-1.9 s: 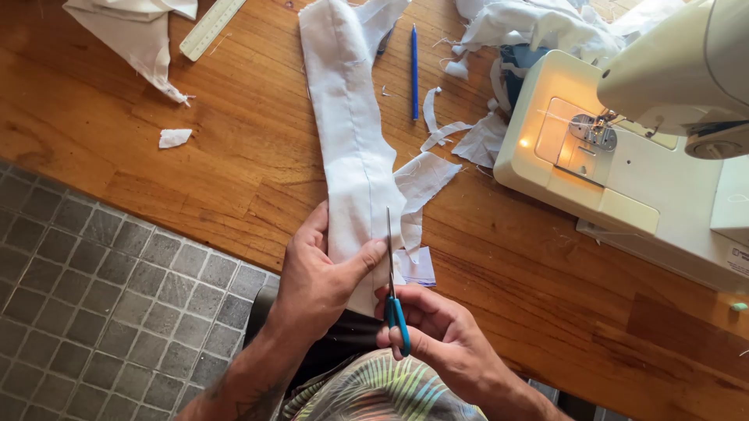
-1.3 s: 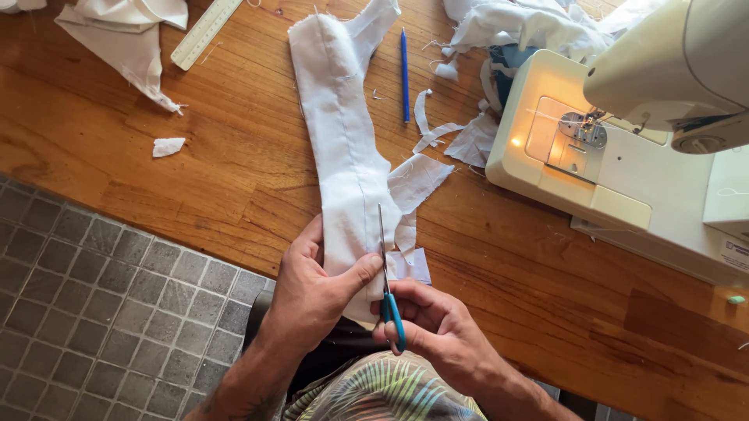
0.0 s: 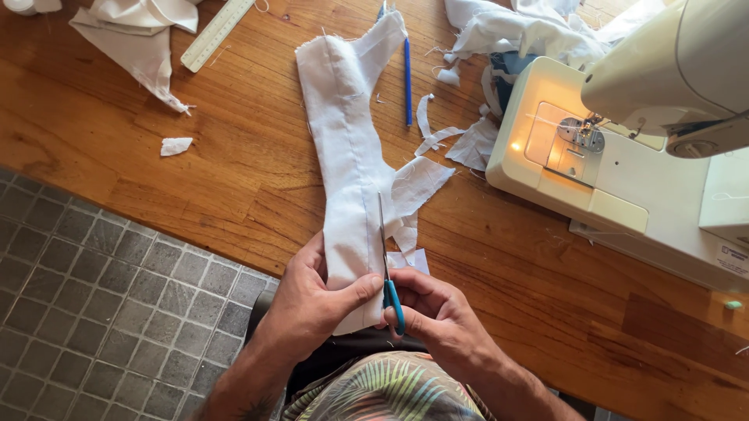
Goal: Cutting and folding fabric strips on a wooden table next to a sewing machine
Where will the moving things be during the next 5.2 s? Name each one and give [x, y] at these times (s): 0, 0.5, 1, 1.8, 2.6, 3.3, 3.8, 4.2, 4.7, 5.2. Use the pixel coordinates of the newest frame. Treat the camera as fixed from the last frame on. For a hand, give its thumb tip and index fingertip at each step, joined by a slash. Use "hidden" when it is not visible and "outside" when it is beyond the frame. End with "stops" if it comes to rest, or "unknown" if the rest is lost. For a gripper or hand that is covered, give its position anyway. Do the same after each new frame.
long stitched white fabric strip: [348, 187] [348, 196] [348, 194] [348, 196] [346, 200] [344, 204] [345, 205] [345, 205] [347, 209] [349, 214]
left hand: [381, 280]/[369, 247] [371, 229]/[369, 229] [373, 238]/[371, 228] [375, 248]/[371, 233] [373, 261]/[366, 230] [373, 233]/[364, 214] [375, 240]/[368, 215] [374, 243]/[366, 219] [374, 252]/[365, 228] [376, 257]/[368, 223]
right hand: [387, 316]/[376, 285] [389, 329]/[374, 292] [382, 324]/[370, 287] [384, 318]/[373, 287] [382, 322]/[372, 287] [384, 322]/[375, 286] [381, 317]/[368, 286] [381, 309]/[364, 283] [381, 306]/[364, 277] [380, 307]/[367, 272]

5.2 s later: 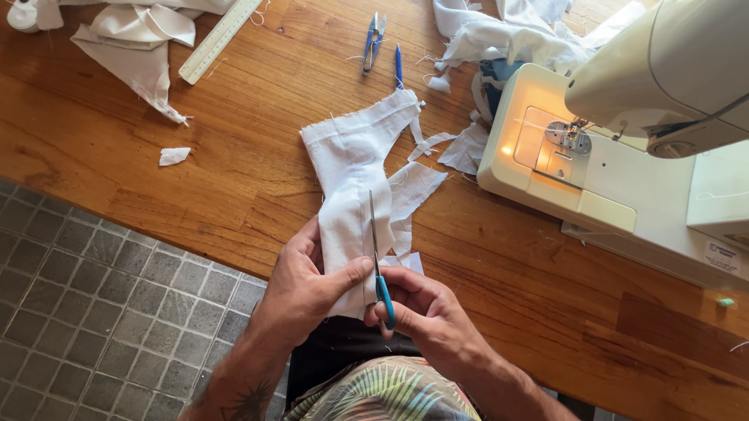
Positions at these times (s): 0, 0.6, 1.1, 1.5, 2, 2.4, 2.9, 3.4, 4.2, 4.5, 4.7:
long stitched white fabric strip: [344, 220] [343, 223] [339, 223] [341, 225] [341, 228] [343, 230] [344, 233] [346, 234] [343, 241] stops
left hand: [371, 262]/[363, 228] [366, 224]/[355, 200] [363, 226]/[351, 202] [364, 231]/[354, 205] [365, 238]/[356, 210] [363, 229]/[360, 208] [370, 228]/[363, 208] [372, 231]/[366, 211] [357, 203]/[348, 187] [362, 207]/[349, 187] [358, 206]/[342, 175]

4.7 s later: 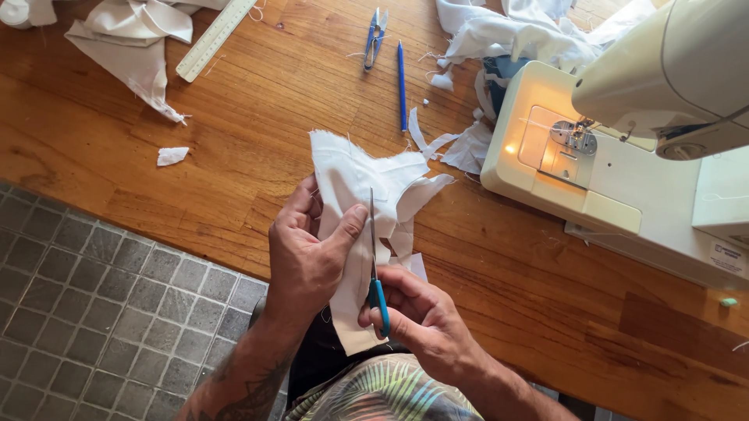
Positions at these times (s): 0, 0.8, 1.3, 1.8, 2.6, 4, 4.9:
teal-handled scissors: [373, 271] [376, 261] [377, 269] [380, 263] stops
left hand: [363, 209]/[346, 177] [374, 221]/[361, 196] [366, 202]/[359, 206] [366, 209]/[363, 201] [364, 215]/[362, 201] [368, 205]/[368, 206] [365, 209]/[376, 153]
right hand: [373, 316]/[362, 278] [376, 307]/[369, 267] [381, 316]/[367, 271] [383, 314]/[367, 268] [380, 316]/[369, 270] [388, 308]/[372, 259] [385, 311]/[369, 268]

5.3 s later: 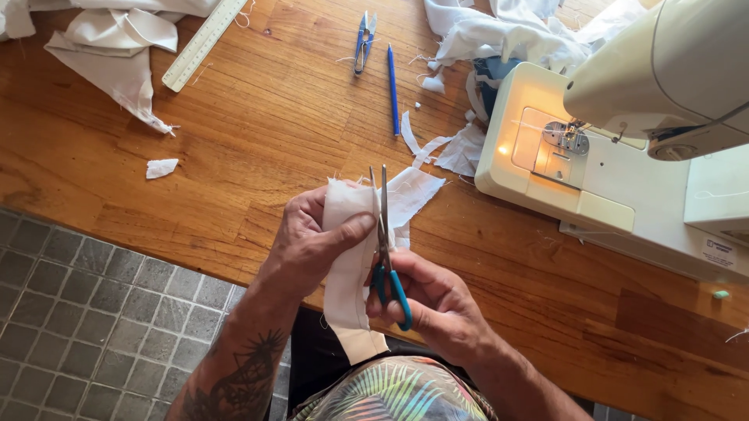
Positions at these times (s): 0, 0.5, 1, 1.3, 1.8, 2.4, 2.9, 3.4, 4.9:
teal-handled scissors: [384, 251] [386, 241] [384, 235] [382, 234] [398, 210] [358, 169] [343, 108] stops
long stitched white fabric strip: [348, 265] [353, 264] [355, 261] [355, 260] [348, 249] [245, 228] [201, 222] [536, 263] [438, 256]
white fabric offcut: [387, 269] [386, 302] [386, 294] [384, 294] [382, 235] [364, 217] [374, 132] stops
pointed white fabric scrap: [410, 194] [410, 194] [410, 194] [410, 194] [410, 194] [399, 166] [412, 157] [428, 146] [428, 146]
left hand: [370, 221]/[370, 206] [376, 216]/[376, 211] [375, 218]/[377, 214] [374, 214]/[377, 211] [358, 185]/[364, 158] [208, 119]/[207, 149] [193, 64]/[164, 143] [411, 349]/[410, 341] [212, 276]/[214, 268]
right hand: [395, 311]/[373, 260] [398, 297]/[378, 249] [401, 287]/[374, 249] [397, 289]/[377, 242] [395, 250]/[386, 212] [357, 199]/[353, 165] [284, 182]/[294, 102] [693, 175]/[726, 177] [738, 162]/[724, 161]

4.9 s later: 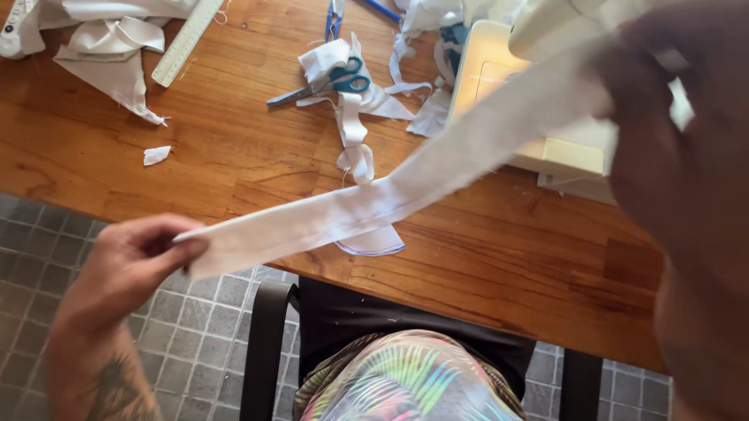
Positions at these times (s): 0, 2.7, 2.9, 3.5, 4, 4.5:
long stitched white fabric strip: [392, 199] [457, 219] stops
white sewn garment piece with flaps: [108, 56] hidden [259, 109] [232, 248] [225, 226] [224, 206]
right hand: [650, 64]/[639, 65] [355, 47]/outside [276, 49]/outside [438, 277]/[433, 281] [402, 252]/[407, 253] [393, 236]/[401, 230]

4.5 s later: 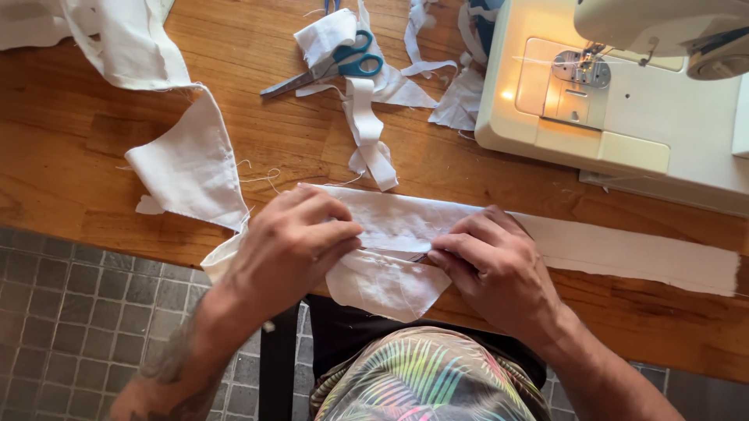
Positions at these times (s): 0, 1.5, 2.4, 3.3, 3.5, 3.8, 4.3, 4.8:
white sewn garment piece with flaps: [234, 240] [239, 236] [230, 247] [221, 238] [216, 237] [216, 233] stops
left hand: [365, 238]/[356, 234] [363, 235]/[356, 237] [336, 298]/[336, 281] [317, 205]/[298, 213] [318, 201]/[301, 211] [321, 199]/[305, 205] [305, 223]/[304, 221] [291, 237]/[309, 237]
right hand: [428, 253]/[436, 245] [447, 247]/[436, 245] [410, 329]/[397, 310] [396, 215]/[413, 192] [406, 207]/[412, 194] [408, 209]/[414, 190] [413, 242]/[405, 197] [417, 268]/[402, 254]

